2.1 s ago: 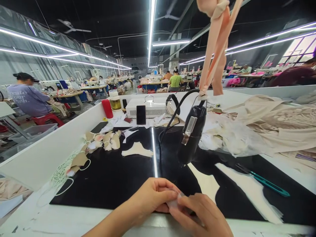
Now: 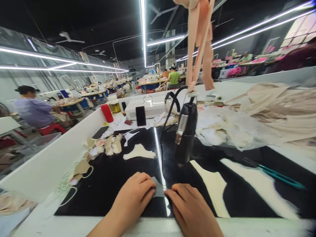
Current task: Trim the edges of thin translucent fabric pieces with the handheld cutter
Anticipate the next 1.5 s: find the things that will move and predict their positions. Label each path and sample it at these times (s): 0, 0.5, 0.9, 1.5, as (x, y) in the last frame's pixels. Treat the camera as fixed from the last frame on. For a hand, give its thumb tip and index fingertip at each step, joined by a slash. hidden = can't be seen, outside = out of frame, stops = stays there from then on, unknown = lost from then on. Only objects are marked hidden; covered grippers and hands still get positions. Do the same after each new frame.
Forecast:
thin translucent fabric piece: (259, 182) (259, 182) (259, 182) (250, 175)
left hand: (150, 187)/(155, 190) (155, 185)/(161, 182) (155, 190)/(160, 185) (158, 195)/(161, 187)
right hand: (177, 198)/(165, 193) (239, 175)/(234, 171) (243, 172)/(238, 175) (252, 166)/(249, 171)

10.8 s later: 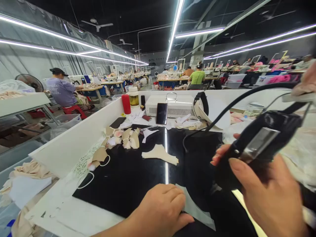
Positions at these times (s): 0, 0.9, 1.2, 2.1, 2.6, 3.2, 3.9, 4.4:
black handheld electric cutter: hidden (227, 152) (225, 152) (211, 149) (256, 156) (303, 180) (292, 183) (292, 187)
left hand: (199, 224)/(186, 206) (195, 218)/(186, 204) (195, 218)/(186, 203) (194, 214)/(187, 205) (195, 218)/(191, 204) (194, 216)/(191, 205) (211, 233)/(208, 217) (207, 233)/(207, 221)

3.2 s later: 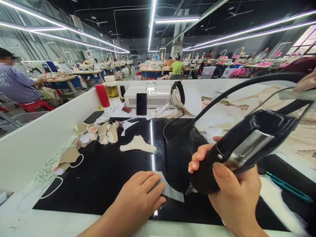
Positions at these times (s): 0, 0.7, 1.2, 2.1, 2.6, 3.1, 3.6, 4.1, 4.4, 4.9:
black handheld electric cutter: (242, 150) (237, 154) (237, 157) (194, 147) (162, 141) (155, 142) (156, 141) (157, 144) (161, 142) (195, 139)
thin translucent fabric piece: (163, 187) (159, 183) (158, 184) (155, 183) (151, 186) (148, 186) (148, 186) (146, 187) (148, 187) (158, 189)
left hand: (166, 197)/(166, 187) (180, 206)/(179, 194) (177, 207)/(178, 197) (132, 193)/(137, 182) (136, 191)/(137, 187) (134, 189)/(140, 177) (135, 189)/(139, 177) (128, 183)/(135, 177) (128, 185)/(139, 183) (139, 189)/(149, 190)
right hand: (210, 159)/(216, 143) (207, 165)/(211, 153) (206, 167)/(212, 153) (165, 164)/(173, 154) (138, 156)/(150, 146) (133, 154)/(143, 145) (134, 152)/(145, 142) (134, 157)/(145, 144) (138, 155)/(149, 142) (168, 149)/(178, 136)

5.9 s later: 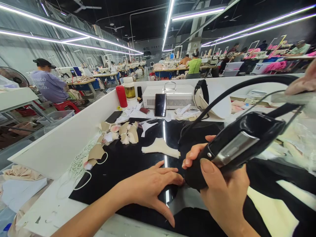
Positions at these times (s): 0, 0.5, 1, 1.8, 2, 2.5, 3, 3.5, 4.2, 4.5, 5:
black handheld electric cutter: (234, 148) (236, 158) (236, 162) (263, 144) (261, 145) (232, 142) (233, 144) (238, 152) (264, 174) (261, 172) (291, 166)
thin translucent fabric piece: (188, 198) (185, 202) (185, 205) (180, 185) (175, 181) (175, 183) (175, 185) (176, 188) (177, 188) (177, 185) (188, 200)
left hand: (179, 229)/(188, 190) (179, 232)/(192, 187) (177, 225)/(187, 190) (164, 171)/(166, 173) (164, 171)/(167, 173) (185, 221)/(188, 180) (184, 221)/(188, 180) (187, 221)/(189, 181) (187, 220)/(189, 184) (184, 212)/(187, 181) (186, 205)/(190, 206)
right hand: (200, 158)/(208, 143) (200, 168)/(205, 150) (197, 176)/(202, 149) (209, 153)/(232, 136) (208, 151)/(227, 144) (195, 148)/(215, 142) (197, 150)/(213, 141) (200, 156)/(215, 143) (213, 176)/(224, 155) (211, 174)/(223, 155) (242, 158)/(264, 145)

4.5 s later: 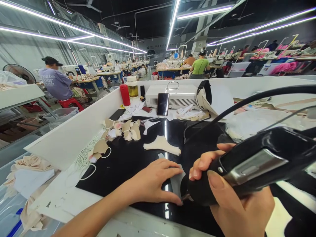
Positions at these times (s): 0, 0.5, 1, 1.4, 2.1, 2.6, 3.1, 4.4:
black handheld electric cutter: (254, 165) (283, 160) (263, 169) (275, 156) (270, 184) (299, 167) (295, 160) (283, 140)
thin translucent fabric piece: (177, 180) (187, 194) (183, 194) (190, 188) (188, 189) (189, 193) (191, 193) (183, 187)
left hand: (183, 205)/(186, 177) (185, 198)/(189, 200) (184, 207)/(191, 197) (186, 216)/(191, 198) (186, 216)/(193, 198) (193, 222)/(196, 199) (193, 224)/(201, 195) (176, 183)/(179, 180)
right hand: (209, 167)/(221, 150) (239, 153)/(261, 143) (215, 170)/(231, 154) (224, 156)/(243, 143) (223, 180)/(235, 159) (245, 156)/(273, 144) (234, 156)/(256, 145) (284, 167)/outside

